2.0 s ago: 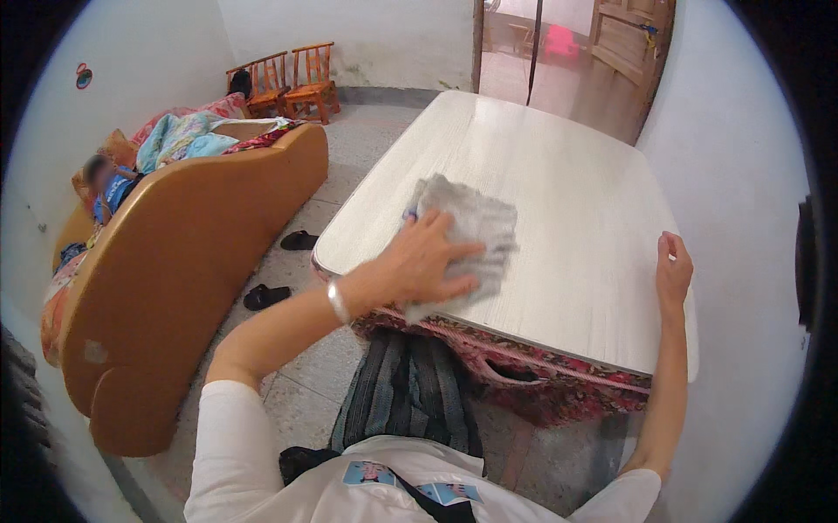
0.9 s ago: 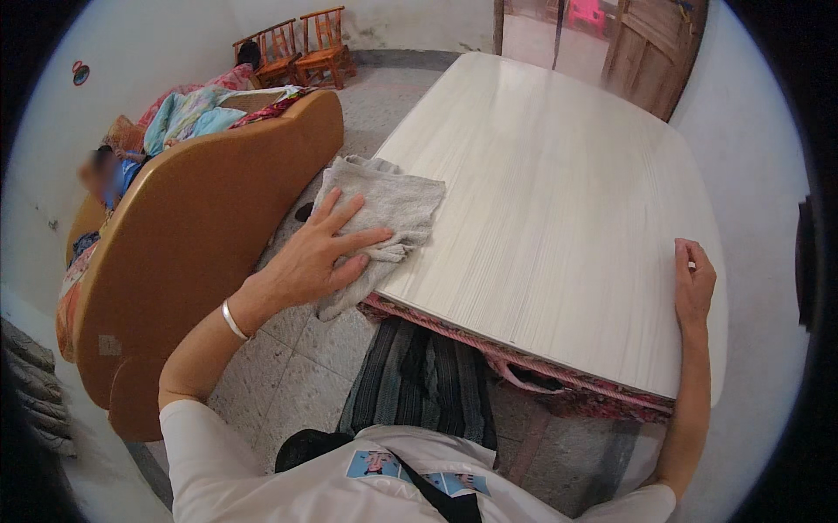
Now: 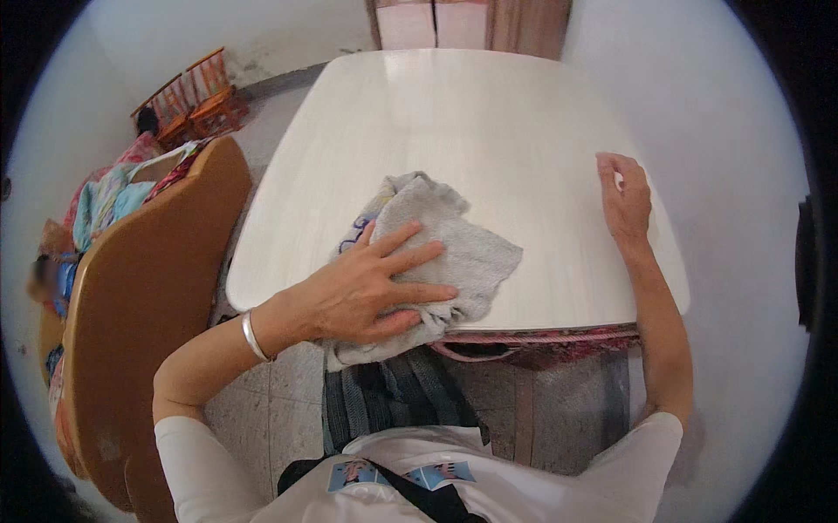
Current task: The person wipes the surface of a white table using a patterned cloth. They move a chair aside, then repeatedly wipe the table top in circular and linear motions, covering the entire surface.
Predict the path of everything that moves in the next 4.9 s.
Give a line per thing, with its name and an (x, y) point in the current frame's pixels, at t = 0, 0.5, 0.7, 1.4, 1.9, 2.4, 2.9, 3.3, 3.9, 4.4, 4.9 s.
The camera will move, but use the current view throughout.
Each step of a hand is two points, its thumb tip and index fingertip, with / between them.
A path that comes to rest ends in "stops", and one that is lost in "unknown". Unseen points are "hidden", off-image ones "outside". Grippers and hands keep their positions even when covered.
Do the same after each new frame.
grey patterned cloth: (422, 261) (483, 152) (508, 227) (504, 144) (588, 281) (464, 135) (596, 289) (512, 260) (397, 283) (344, 141) (340, 219)
left hand: (412, 311)/(451, 292) (496, 174)/(511, 157) (504, 262)/(533, 243) (511, 160)/(510, 128) (579, 313)/(607, 296) (475, 143)/(474, 124) (581, 317)/(605, 300) (474, 285)/(511, 271) (374, 325)/(404, 304) (340, 155)/(348, 140) (329, 251)/(345, 226)
right hand: (605, 162)/(605, 158) (694, 231)/(683, 238) (707, 240)/(682, 239) (702, 241)/(689, 237) (699, 238)/(691, 239) (704, 243)/(687, 244) (708, 241)/(694, 236) (720, 251)/(695, 235) (707, 241)/(685, 240) stops

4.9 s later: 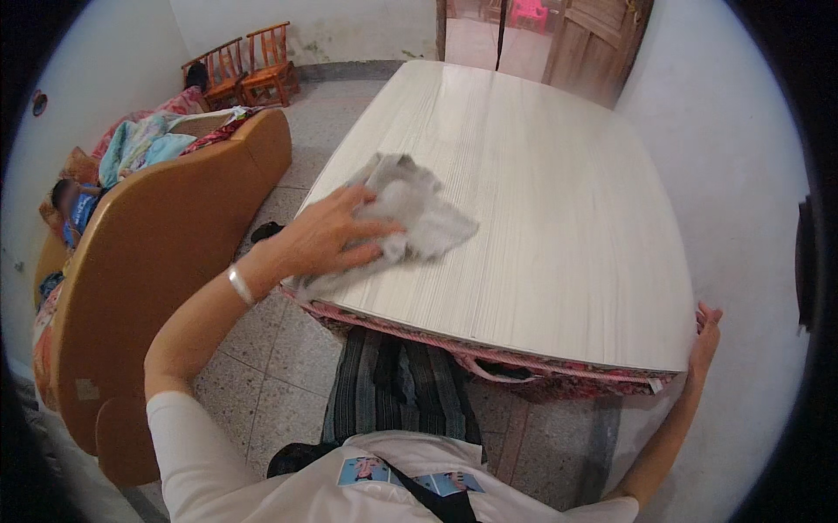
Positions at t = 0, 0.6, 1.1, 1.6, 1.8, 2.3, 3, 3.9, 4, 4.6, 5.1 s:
grey patterned cloth: (393, 218) (419, 153) (403, 156) (403, 127) (417, 105) (414, 266) (461, 143) (548, 133) (556, 133) (553, 320) (601, 184)
left hand: (375, 248)/(396, 226) (416, 171)/(431, 150) (364, 266)/(332, 201) (366, 278)/(328, 197) (363, 271)/(327, 194) (370, 270)/(336, 190) (389, 271)/(365, 199) (390, 276)/(369, 208) (392, 275)/(371, 208) (397, 265)/(386, 212) (389, 266)/(378, 217)
right hand: (717, 309)/(699, 302) (690, 292)/(706, 281) (380, 189)/(381, 143) (373, 142)/(380, 107) (381, 115)/(387, 94) (437, 324)/(380, 274) (448, 167)/(435, 133) (540, 134)/(543, 116) (544, 133)/(548, 115) (558, 367)/(534, 315) (594, 184)/(599, 159)

